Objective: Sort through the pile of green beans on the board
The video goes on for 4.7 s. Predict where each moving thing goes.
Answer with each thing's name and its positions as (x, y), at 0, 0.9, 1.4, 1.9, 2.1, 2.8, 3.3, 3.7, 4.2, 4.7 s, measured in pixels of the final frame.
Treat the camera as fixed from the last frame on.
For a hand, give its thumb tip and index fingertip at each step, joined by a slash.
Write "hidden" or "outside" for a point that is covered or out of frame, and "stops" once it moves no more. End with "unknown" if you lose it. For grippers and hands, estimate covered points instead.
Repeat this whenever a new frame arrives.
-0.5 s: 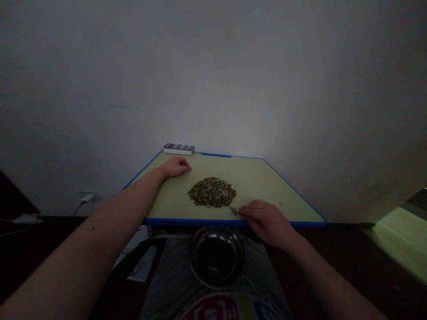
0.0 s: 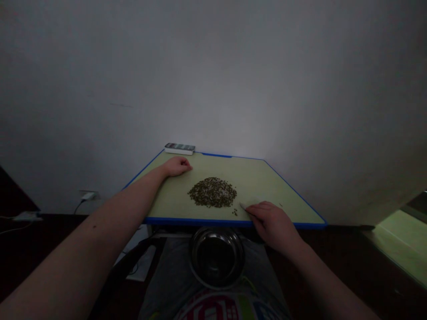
small clear plastic scraper: (244, 207) (241, 205) (241, 201) (244, 197) (242, 202) (245, 199) (246, 190) (245, 193) (242, 198) (243, 201)
right hand: (253, 216)/(243, 211) (249, 212)/(241, 209) (248, 209)/(240, 205) (250, 203)/(244, 202) (248, 208)/(241, 207) (250, 205)/(245, 204) (250, 195)/(247, 196) (251, 198)/(246, 198) (249, 203)/(241, 202) (251, 204)/(243, 203)

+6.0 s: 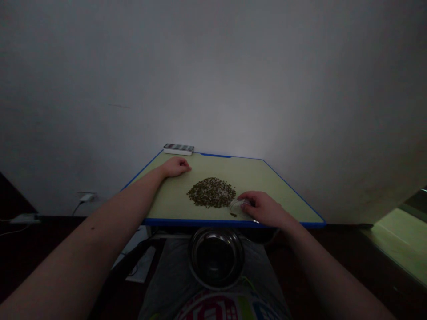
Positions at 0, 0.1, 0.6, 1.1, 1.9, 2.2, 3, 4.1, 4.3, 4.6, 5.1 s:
small clear plastic scraper: (238, 206) (237, 207) (231, 212) (241, 205) (236, 202) (235, 203) (240, 209) (226, 213) (223, 203) (222, 201) (233, 206)
right hand: (244, 205)/(238, 201) (243, 206)/(237, 201) (239, 211)/(231, 204) (248, 206)/(242, 201) (243, 203)/(236, 197) (240, 203)/(233, 198) (244, 209)/(236, 203) (234, 212)/(226, 207) (228, 207)/(222, 201) (227, 204)/(221, 197) (239, 205)/(233, 200)

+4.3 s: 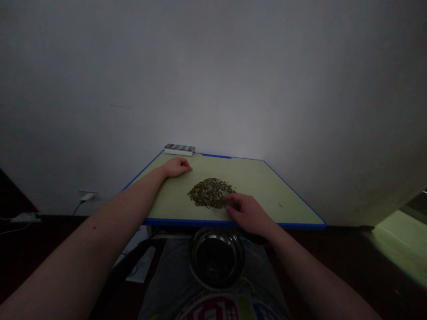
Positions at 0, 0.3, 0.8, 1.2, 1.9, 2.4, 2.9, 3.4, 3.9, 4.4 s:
small clear plastic scraper: (223, 204) (222, 202) (233, 207) (236, 203) (236, 204) (232, 202) (235, 206) (231, 205) (225, 212) (223, 205)
right hand: (229, 208)/(222, 201) (228, 205)/(222, 198) (240, 206)/(233, 200) (242, 204)/(236, 199) (242, 205)/(235, 199) (238, 204)/(230, 198) (242, 206)/(236, 201) (236, 207)/(228, 200) (234, 211)/(224, 206) (231, 206)/(223, 199)

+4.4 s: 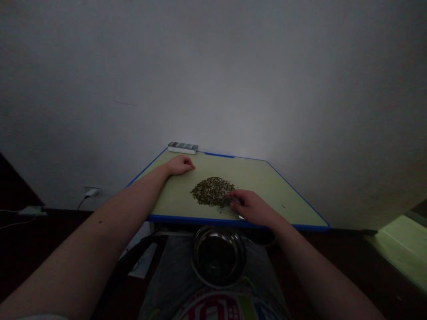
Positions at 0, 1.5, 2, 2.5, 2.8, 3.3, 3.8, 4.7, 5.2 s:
small clear plastic scraper: (226, 204) (247, 201) (226, 214) (240, 211) (231, 216) (229, 214) (252, 202) (245, 208) (245, 208)
right hand: (234, 205)/(226, 198) (255, 208)/(251, 204) (238, 227)/(227, 218) (247, 223)/(240, 216) (241, 229)/(232, 220) (240, 228)/(230, 218) (261, 209)/(253, 203) (256, 217)/(246, 212) (256, 214)/(246, 209)

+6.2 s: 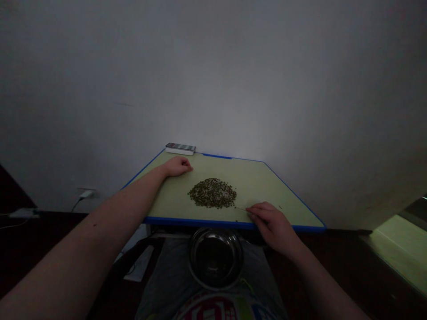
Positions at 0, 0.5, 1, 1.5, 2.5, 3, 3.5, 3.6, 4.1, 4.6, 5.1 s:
small clear plastic scraper: (242, 209) (241, 205) (240, 204) (241, 210) (239, 206) (238, 205) (244, 198) (246, 197) (239, 202) (241, 203) (247, 188)
right hand: (253, 216)/(243, 211) (250, 213)/(242, 208) (250, 209)/(240, 206) (253, 215)/(243, 211) (247, 212)/(239, 208) (247, 213)/(240, 207) (251, 205)/(244, 201) (253, 205)/(246, 201) (248, 209)/(239, 205) (249, 211)/(242, 206) (251, 195)/(248, 193)

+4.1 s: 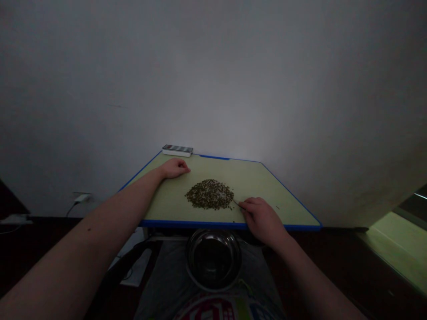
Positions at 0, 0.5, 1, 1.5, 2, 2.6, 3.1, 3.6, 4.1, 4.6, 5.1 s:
small clear plastic scraper: (236, 203) (239, 204) (244, 189) (241, 184) (231, 174) (238, 179) (230, 170) (224, 180) (228, 180) (231, 186) (239, 188)
right hand: (245, 210)/(237, 205) (247, 212)/(240, 206) (248, 196)/(245, 194) (250, 190)/(245, 185) (238, 177)/(233, 175) (245, 185)/(240, 178) (236, 171)/(231, 170) (232, 179)/(226, 179) (236, 183)/(228, 179) (240, 188)/(231, 186) (248, 193)/(240, 188)

